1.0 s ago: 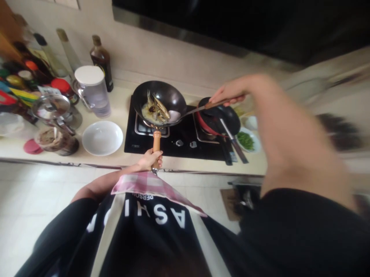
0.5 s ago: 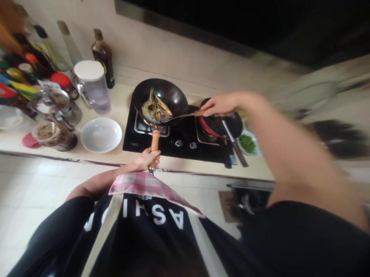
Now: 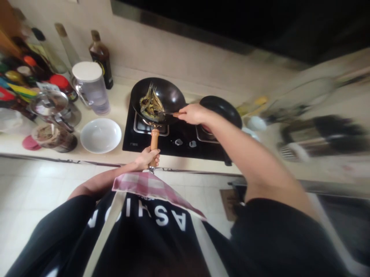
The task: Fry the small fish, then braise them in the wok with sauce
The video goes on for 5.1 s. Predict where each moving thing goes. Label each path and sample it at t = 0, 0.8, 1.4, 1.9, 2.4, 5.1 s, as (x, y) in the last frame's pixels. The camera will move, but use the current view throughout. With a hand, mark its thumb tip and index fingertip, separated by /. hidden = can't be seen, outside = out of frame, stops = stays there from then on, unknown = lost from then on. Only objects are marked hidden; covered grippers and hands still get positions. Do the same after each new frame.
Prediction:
black wok with wooden handle: (158, 101) (158, 101) (158, 101) (157, 101) (158, 102) (168, 98)
metal spatula with wooden handle: (172, 114) (181, 113) (191, 112) (172, 111) (172, 121) (189, 123)
clear water pitcher with white lid: (92, 88) (92, 88) (92, 88) (92, 88) (92, 88) (118, 83)
left hand: (162, 149)/(156, 149) (161, 150)/(157, 150) (161, 149)/(156, 150) (160, 150)/(156, 150) (163, 148)/(160, 149) (119, 67)/(110, 63)
right hand: (177, 117)/(178, 118) (191, 110)/(197, 110) (212, 110)/(224, 115) (191, 124)/(189, 125) (185, 129)/(183, 131) (198, 142)/(193, 139)

